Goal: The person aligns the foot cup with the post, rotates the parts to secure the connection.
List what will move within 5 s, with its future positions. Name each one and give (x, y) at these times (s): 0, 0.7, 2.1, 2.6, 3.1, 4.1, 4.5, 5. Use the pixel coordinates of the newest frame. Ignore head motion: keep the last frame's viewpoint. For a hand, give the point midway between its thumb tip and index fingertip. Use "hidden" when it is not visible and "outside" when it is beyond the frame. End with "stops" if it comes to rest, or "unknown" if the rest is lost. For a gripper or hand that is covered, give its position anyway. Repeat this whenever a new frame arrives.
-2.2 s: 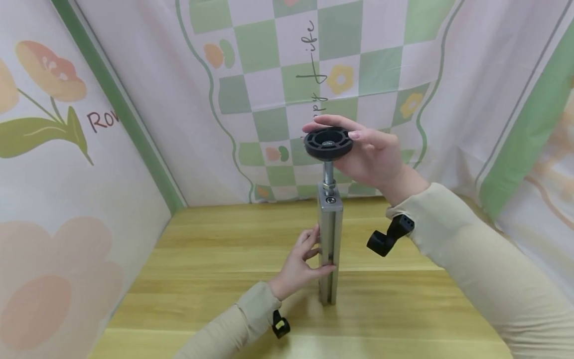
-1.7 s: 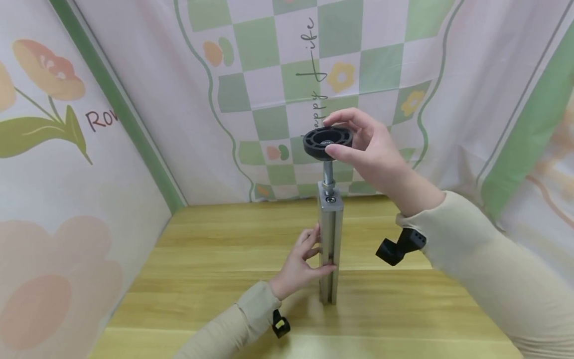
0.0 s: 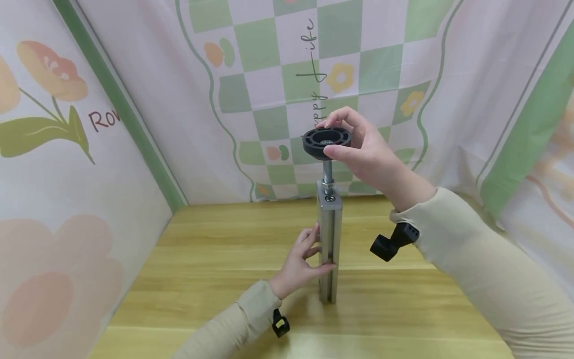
right hand: (338, 139) (331, 137) (337, 136) (331, 137) (339, 117) (348, 129) (339, 135) (337, 136)

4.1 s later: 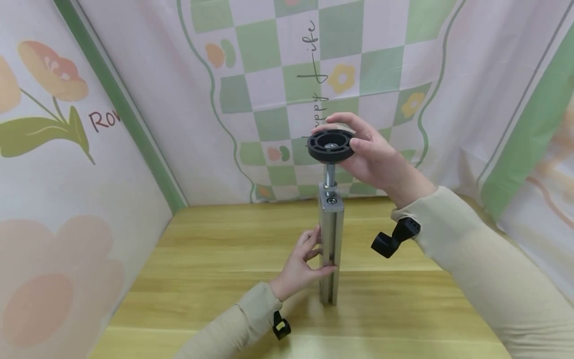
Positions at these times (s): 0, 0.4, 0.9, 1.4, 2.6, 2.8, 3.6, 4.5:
right hand: (350, 131) (341, 137) (339, 138) (342, 124) (337, 138) (339, 141) (341, 123) (340, 134)

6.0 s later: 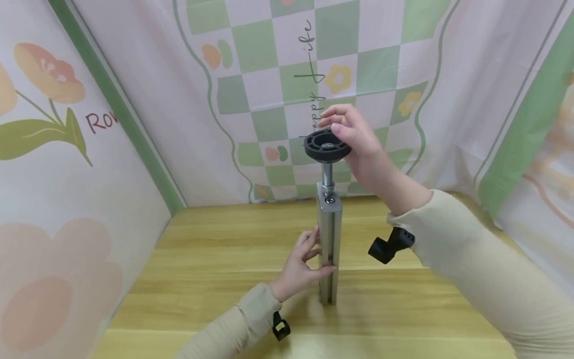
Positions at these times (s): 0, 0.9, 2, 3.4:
right hand: (334, 125) (345, 136) (332, 147) (343, 135)

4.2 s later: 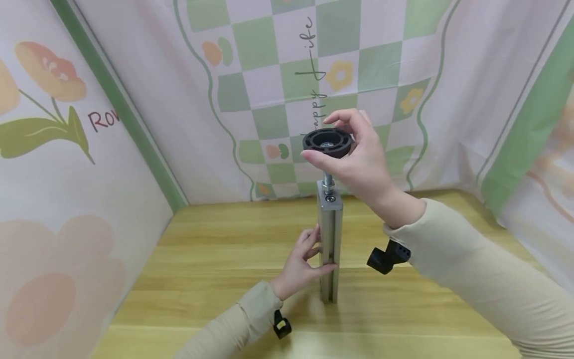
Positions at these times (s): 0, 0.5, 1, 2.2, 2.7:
right hand: (328, 140) (330, 121) (340, 133) (323, 142) (335, 119)

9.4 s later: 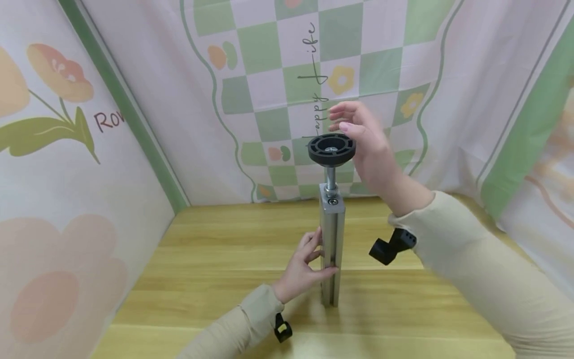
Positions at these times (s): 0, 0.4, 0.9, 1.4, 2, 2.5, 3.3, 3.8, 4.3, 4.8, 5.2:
right hand: (343, 119) (336, 133) (328, 139) (319, 143) (320, 141) (345, 126) (340, 139) (345, 141) (340, 149) (336, 151) (341, 134)

